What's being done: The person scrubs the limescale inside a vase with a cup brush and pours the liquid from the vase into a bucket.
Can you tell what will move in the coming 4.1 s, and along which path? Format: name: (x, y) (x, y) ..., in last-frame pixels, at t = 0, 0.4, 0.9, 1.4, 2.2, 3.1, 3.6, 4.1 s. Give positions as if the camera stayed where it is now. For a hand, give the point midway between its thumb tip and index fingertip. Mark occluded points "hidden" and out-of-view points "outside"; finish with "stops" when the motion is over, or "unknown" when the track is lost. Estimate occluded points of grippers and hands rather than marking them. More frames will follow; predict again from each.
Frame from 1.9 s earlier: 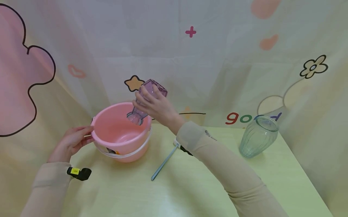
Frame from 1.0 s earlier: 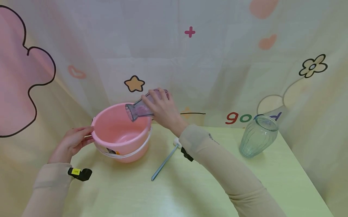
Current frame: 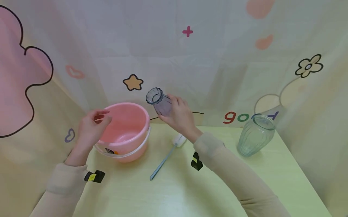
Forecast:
small purple-tinted glass vase: (162, 104) (169, 112) (174, 120) (180, 127) (191, 138) (207, 144) (213, 143) (214, 142)
left hand: (115, 114) (148, 121) (167, 126) (174, 128) (189, 137) (204, 142) (209, 140) (210, 140)
right hand: (166, 106) (172, 111) (175, 118) (181, 125) (193, 136) (208, 141) (213, 140) (214, 139)

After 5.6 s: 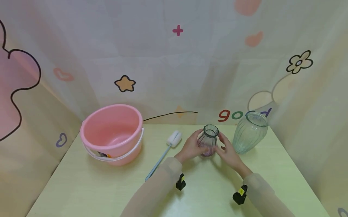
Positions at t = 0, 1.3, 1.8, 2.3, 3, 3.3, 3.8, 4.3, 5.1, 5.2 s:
large pale green ribbed glass vase: (250, 133) (250, 133) (250, 133) (249, 133) (249, 136) (249, 138) (247, 144) (245, 151) (231, 157) (227, 157)
left hand: (204, 136) (212, 131) (231, 137) (232, 140) (231, 140) (234, 141) (235, 140) (237, 145) (223, 152) (219, 152)
right hand: (215, 137) (261, 126) (257, 129) (255, 130) (252, 133) (252, 135) (250, 140) (248, 147) (234, 153) (230, 153)

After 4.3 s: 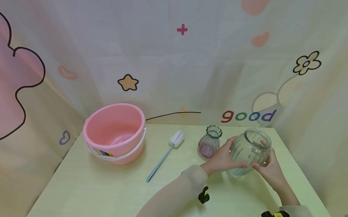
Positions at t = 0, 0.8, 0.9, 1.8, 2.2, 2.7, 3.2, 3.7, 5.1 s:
large pale green ribbed glass vase: (249, 153) (234, 159) (230, 159) (192, 156) (185, 156) (180, 159) (181, 157) stops
left hand: (240, 147) (226, 154) (222, 154) (188, 152) (179, 153) (175, 156) (177, 154) (177, 154) (158, 167)
right hand: (252, 149) (237, 155) (234, 155) (198, 152) (191, 151) (187, 154) (187, 153) stops

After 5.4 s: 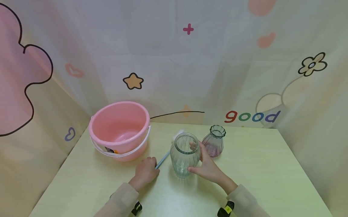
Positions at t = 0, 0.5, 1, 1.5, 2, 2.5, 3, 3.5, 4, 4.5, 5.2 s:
blue-handled cup brush with white sponge: (167, 155) (166, 153) (164, 146) (166, 141) (164, 141) (161, 141) (162, 125) (167, 108) (184, 108) (190, 122) (187, 124)
left hand: (158, 165) (160, 162) (159, 150) (162, 138) (164, 130) (166, 123) (169, 106) (173, 84) (190, 85) (198, 99) (194, 103)

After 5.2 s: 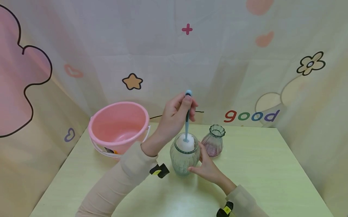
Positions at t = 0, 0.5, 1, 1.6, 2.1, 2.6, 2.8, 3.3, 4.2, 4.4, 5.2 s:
blue-handled cup brush with white sponge: (187, 124) (186, 125) (186, 132) (184, 138) (184, 148) (185, 149) (185, 149) (188, 147) (188, 140) (188, 142) (187, 149)
left hand: (194, 103) (189, 104) (192, 110) (189, 115) (190, 127) (191, 132) (191, 133) (194, 130) (194, 117) (194, 121) (194, 130)

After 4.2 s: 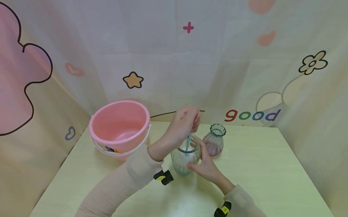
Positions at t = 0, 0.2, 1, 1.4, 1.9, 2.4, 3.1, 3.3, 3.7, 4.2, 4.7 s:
blue-handled cup brush with white sponge: (189, 139) (189, 141) (188, 148) (188, 147) (189, 139) (188, 144) (187, 148) (187, 148) (188, 147) (188, 140) (187, 138)
left hand: (195, 116) (194, 120) (194, 129) (197, 128) (197, 117) (194, 124) (193, 129) (193, 130) (195, 129) (193, 118) (193, 116)

